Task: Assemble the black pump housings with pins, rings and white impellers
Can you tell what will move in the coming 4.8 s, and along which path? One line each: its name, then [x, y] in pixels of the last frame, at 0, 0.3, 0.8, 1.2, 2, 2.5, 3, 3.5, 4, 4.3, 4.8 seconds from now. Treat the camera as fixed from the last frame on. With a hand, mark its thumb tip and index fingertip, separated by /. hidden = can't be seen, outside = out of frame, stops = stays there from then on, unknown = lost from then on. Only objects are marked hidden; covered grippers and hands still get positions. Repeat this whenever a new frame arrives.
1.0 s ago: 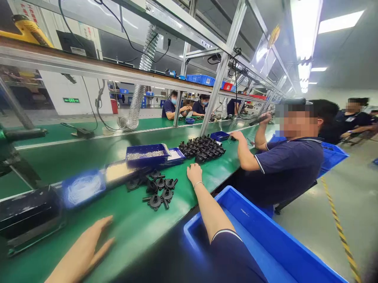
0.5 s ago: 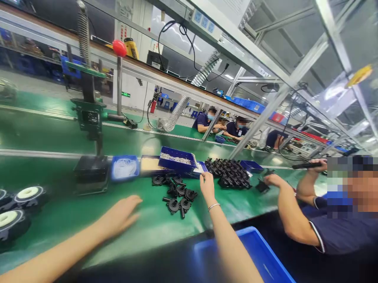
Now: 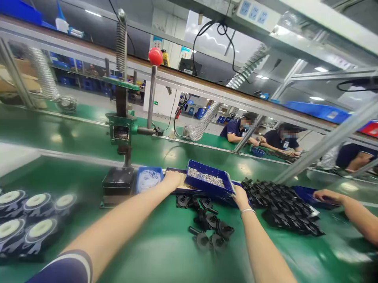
black pump housing: [183, 201] [183, 201] [183, 201] [183, 201] [183, 201] [183, 201] [183, 201] [183, 201] [183, 201] [183, 201] [159, 208]
small metal pin: hidden hidden [215, 176] [161, 194] [148, 198] [143, 199] [142, 200] [143, 203] [145, 205] [154, 197] [162, 201]
tiny white ring: hidden hidden hidden hidden hidden [138, 204] [138, 203] [140, 201] [142, 203] [152, 196] [161, 199]
left hand: [183, 181]/[182, 176] [183, 180]/[181, 176] [167, 207]/[166, 209] [159, 204]/[159, 207] [144, 204]/[146, 205] [139, 198]/[139, 204] [139, 198]/[135, 204] [139, 200]/[139, 198] [139, 201]/[137, 198] [142, 209]/[141, 197] [147, 225]/[150, 195]
right hand: [226, 184]/[228, 182] [232, 180]/[233, 184] [221, 169]/[217, 176] [161, 187]/[162, 192] [150, 194]/[150, 193] [147, 197]/[147, 197] [144, 201]/[145, 204] [144, 206]/[143, 204] [144, 206]/[143, 207] [157, 199]/[156, 203] [161, 201]/[160, 206]

